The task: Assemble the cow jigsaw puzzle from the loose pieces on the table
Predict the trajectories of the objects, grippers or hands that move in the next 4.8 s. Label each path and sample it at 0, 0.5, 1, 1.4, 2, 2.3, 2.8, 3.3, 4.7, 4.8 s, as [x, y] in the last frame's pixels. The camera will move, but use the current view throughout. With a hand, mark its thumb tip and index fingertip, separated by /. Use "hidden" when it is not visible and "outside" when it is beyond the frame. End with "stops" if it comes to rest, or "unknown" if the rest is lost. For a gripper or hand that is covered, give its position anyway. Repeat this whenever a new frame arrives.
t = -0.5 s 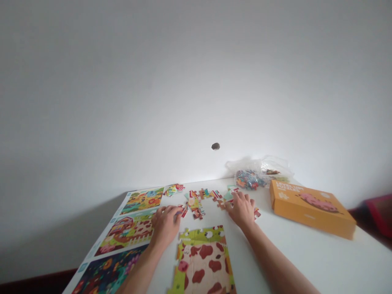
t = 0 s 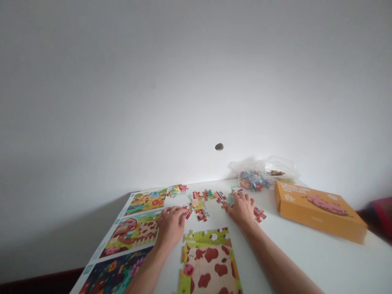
mint green puzzle piece: [230, 199] [228, 201] [210, 210] [206, 213] [206, 213] [206, 213] [208, 213] [213, 206] [211, 211] [211, 211]
left hand: [181, 216]/[188, 212] [186, 213]/[191, 208] [193, 216]/[198, 202] [203, 225]/[206, 208] [197, 218]/[204, 210] [197, 217]/[203, 208] [197, 220]/[200, 203] [201, 238]/[204, 213] unknown
right hand: [227, 203]/[231, 195] [226, 204]/[231, 192] [210, 219]/[211, 198] [206, 222]/[206, 202] [214, 211]/[207, 204] [213, 211]/[208, 206] [214, 210]/[210, 207] [220, 205]/[216, 202] [232, 200]/[236, 195] [233, 201]/[235, 193]

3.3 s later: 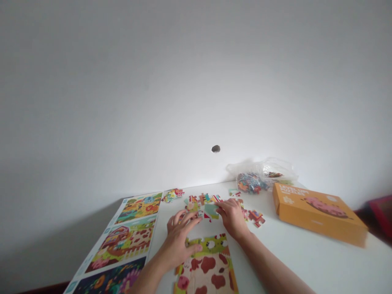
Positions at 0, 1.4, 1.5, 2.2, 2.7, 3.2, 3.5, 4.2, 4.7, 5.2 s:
brown and green puzzle piece: hidden [224, 210] [224, 210] [224, 211] [204, 220] [202, 222] [199, 219] [198, 219] [220, 204] [220, 201]
right hand: [218, 209]/[214, 206] [230, 204]/[234, 198] [231, 204]/[234, 197] [231, 207]/[237, 194] [210, 232]/[205, 202] [206, 232]/[202, 207] [207, 225]/[201, 210] [205, 226]/[203, 222] [225, 204]/[225, 210] [214, 218]/[211, 212]

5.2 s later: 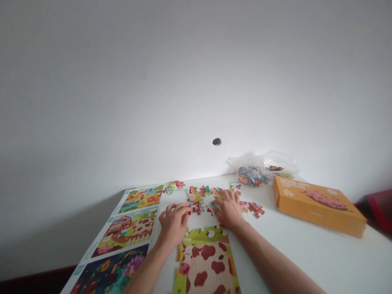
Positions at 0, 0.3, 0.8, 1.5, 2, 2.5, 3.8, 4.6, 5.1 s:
mint green puzzle piece: [209, 203] hidden hidden hidden hidden [217, 206] stops
yellow-green and white puzzle piece: hidden hidden hidden hidden hidden hidden [231, 202] [199, 210] [200, 206]
red and white puzzle piece: [198, 208] [195, 207] [204, 202] stops
left hand: [185, 215]/[192, 211] [183, 214]/[188, 206] [182, 214]/[183, 202] [185, 215]/[187, 204] [188, 215]/[189, 206] [188, 215]/[188, 207] [202, 245]/[210, 229] [195, 212]/[195, 198] [197, 217]/[195, 202]
right hand: [214, 209]/[211, 204] [205, 222]/[198, 213] [208, 215]/[205, 206] [209, 216]/[206, 206] [206, 247]/[199, 214] [227, 199]/[223, 191] [226, 205]/[228, 200] [210, 215]/[206, 207] [210, 214]/[206, 202]

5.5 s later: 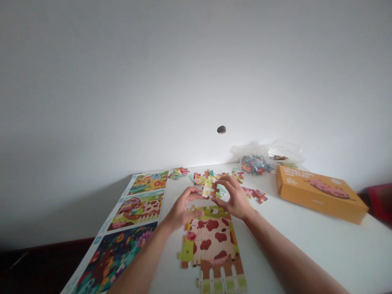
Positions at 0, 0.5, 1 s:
yellow-green and white puzzle piece: [208, 189] [199, 207] [193, 239]
left hand: [205, 214]/[203, 195] [208, 225]/[211, 214] [199, 200]/[203, 202]
right hand: [214, 199]/[215, 184] [207, 218]/[209, 199] [204, 261]/[203, 229]

